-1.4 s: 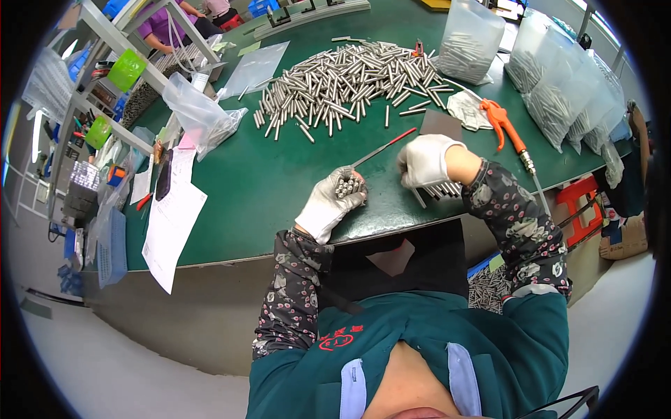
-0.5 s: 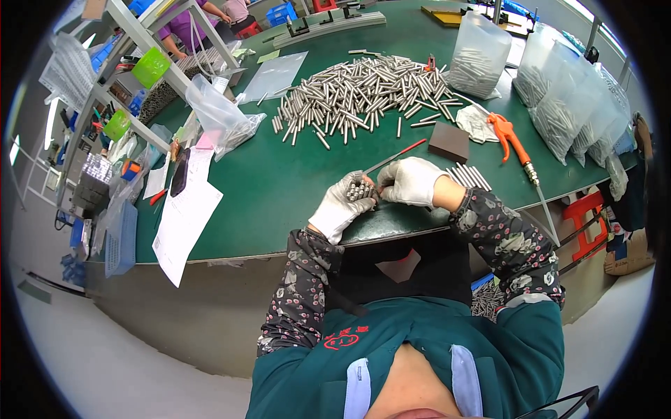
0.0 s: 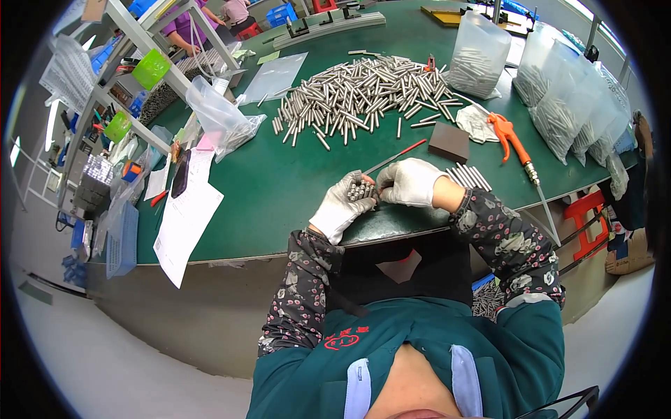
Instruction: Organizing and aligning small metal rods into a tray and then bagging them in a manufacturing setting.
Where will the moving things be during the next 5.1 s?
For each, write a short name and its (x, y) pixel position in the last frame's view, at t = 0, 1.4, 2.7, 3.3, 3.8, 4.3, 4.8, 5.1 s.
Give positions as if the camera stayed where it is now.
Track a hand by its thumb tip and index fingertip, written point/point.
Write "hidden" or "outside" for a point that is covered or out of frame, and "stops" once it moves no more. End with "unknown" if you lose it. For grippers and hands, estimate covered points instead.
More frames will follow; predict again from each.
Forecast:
bundle of metal rods: (360, 192) (350, 194) (350, 192) (354, 196) (349, 194) (350, 193) (343, 189) (341, 188)
single metal rod: hidden hidden hidden hidden hidden (358, 183) (364, 190) (364, 200)
left hand: (375, 203)/(371, 179) (368, 212)/(358, 164) (369, 201)/(361, 168) (367, 200)/(360, 169) (366, 198)/(360, 168) (369, 203)/(365, 176) (366, 195)/(356, 178) (363, 195)/(355, 180)
right hand: (384, 198)/(383, 190) (363, 196)/(359, 186) (360, 194)/(358, 182) (371, 182)/(367, 177) (354, 188)/(355, 176) (361, 169)/(364, 162) (364, 183)/(363, 175) (372, 173)/(373, 161)

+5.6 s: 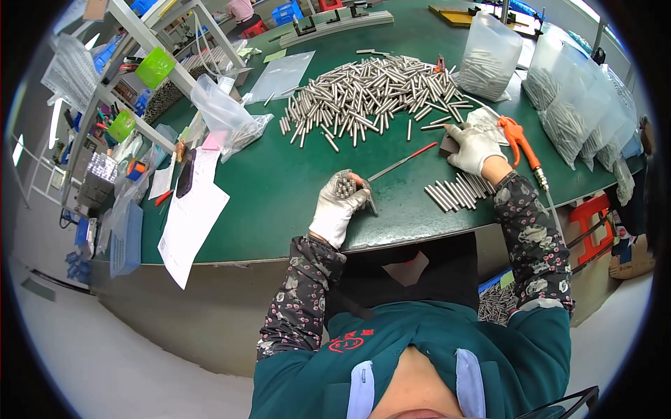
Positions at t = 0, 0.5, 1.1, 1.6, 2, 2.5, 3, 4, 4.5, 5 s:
bundle of metal rods: (345, 188) (342, 188) (350, 189) (352, 189) (353, 191) (351, 194) (356, 193) stops
brown sanding block: (456, 145) (403, 178) (399, 183) (389, 179) (400, 171) (405, 166) (445, 145) (447, 145) (376, 178) (379, 154)
left hand: (366, 192)/(361, 181) (362, 191)/(357, 179) (372, 196)/(365, 181) (370, 198)/(364, 182) (372, 201)/(366, 183) (371, 202)/(367, 184) (373, 201)/(368, 184) (371, 202)/(364, 165) (354, 170)/(360, 157) (366, 178)/(362, 157)
right hand: (451, 158)/(447, 127) (401, 193)/(402, 153) (395, 199)/(400, 160) (381, 199)/(385, 164) (390, 188)/(395, 157) (397, 184)/(401, 154) (439, 151)/(448, 121) (440, 163)/(445, 124) (396, 200)/(376, 174) (394, 182)/(374, 160)

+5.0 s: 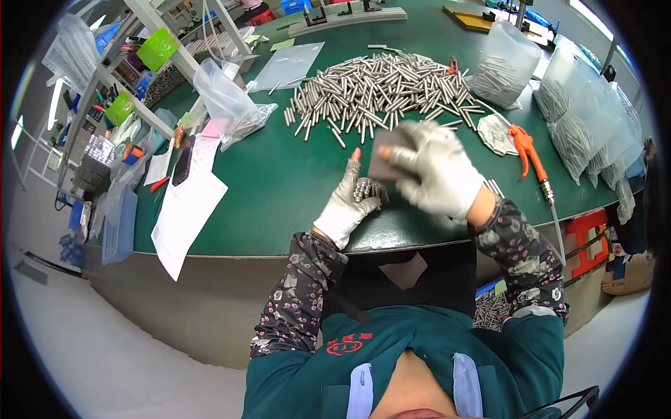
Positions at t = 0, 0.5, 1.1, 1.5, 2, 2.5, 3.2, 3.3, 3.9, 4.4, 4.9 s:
bundle of metal rods: (363, 191) (365, 191) (363, 191) (364, 197) (361, 190) (359, 188) (358, 187) (358, 188) (353, 189) (253, 132) (171, 98)
brown sanding block: (393, 155) (399, 149) (449, 149) (457, 153) stops
left hand: (374, 177)/(370, 155) (383, 199)/(365, 149) (380, 206)/(357, 146) (376, 208)/(353, 152) (380, 206)/(349, 152) (374, 203)/(351, 154) (372, 204)/(354, 160) (372, 203)/(354, 159) (368, 201)/(358, 166) (259, 132)/(256, 122) (191, 87)/(184, 80)
right hand: (404, 184)/(385, 159) (409, 181)/(389, 153) (445, 165)/(449, 139) (367, 209)/(366, 184) (367, 201)/(372, 177) (366, 196)/(368, 179) (367, 194)/(366, 183) (367, 194)/(367, 184) (379, 183)/(379, 169) (382, 203)/(378, 192) (373, 221)/(368, 209)

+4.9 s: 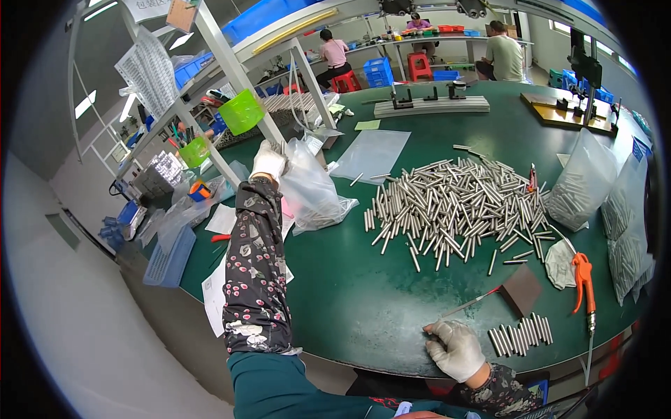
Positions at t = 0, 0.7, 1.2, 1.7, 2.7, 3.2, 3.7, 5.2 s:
small set of metal rods: (520, 335) (520, 335) (520, 335) (520, 335) (542, 330) (553, 326) (554, 318) hidden
clear plastic bag of rods: (312, 189) (337, 190) (304, 200) (318, 181) (335, 186) stops
left hand: (301, 152)/(294, 141) (303, 170)/(302, 165) (316, 198)/(317, 200) (288, 146)/(289, 126) (419, 308)/(436, 292) (414, 309)/(431, 292) (492, 341)/(512, 342) (586, 375)/(603, 362)
right hand: (437, 339)/(436, 327) (438, 349)/(438, 338) (435, 355)/(435, 342) (439, 348)/(445, 341) (534, 336)/(544, 315) (552, 334)/(555, 316) (555, 322)/(557, 312) unknown

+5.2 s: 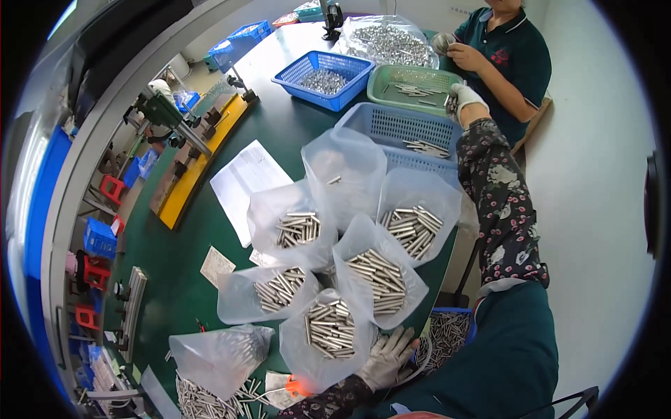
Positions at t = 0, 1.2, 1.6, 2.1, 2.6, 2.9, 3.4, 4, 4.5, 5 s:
brown sanding block: outside outside outside outside (309, 379) (313, 385) stops
red-handled file: outside outside outside outside outside outside outside (310, 414) (314, 404) (314, 404)
loose batch of metal rods: hidden hidden hidden hidden hidden hidden hidden outside (225, 414) outside
left hand: (409, 371)/(417, 340) (414, 389)/(410, 378) outside outside outside outside outside outside (242, 416)/(215, 408) outside

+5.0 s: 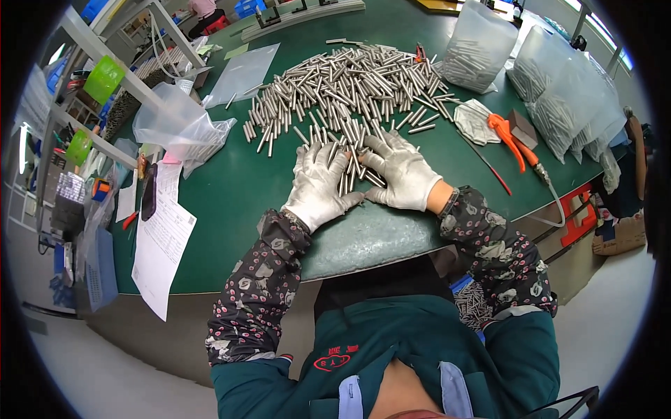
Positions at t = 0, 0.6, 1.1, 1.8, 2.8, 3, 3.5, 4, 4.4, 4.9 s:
loose batch of metal rods: (346, 159) (361, 178) (365, 190) (368, 196) (365, 200) (365, 203) (363, 204) (367, 200) (367, 197) (372, 211)
left hand: (357, 198)/(345, 152) (375, 248)/(381, 189) (377, 263)/(378, 206) (387, 250)/(377, 198) (369, 254)/(361, 212) (363, 256)/(356, 227) (371, 258)/(365, 228) (357, 256)/(363, 238) (357, 252)/(355, 240) (360, 241)/(353, 245)
right hand: (371, 193)/(366, 155) (411, 237)/(403, 186) (419, 248)/(412, 207) (414, 252)/(407, 223) (388, 255)/(388, 200) (389, 262)/(386, 204) (389, 265)/(380, 212) (414, 191)/(414, 178) (403, 187)/(418, 178) (420, 235)/(436, 224)

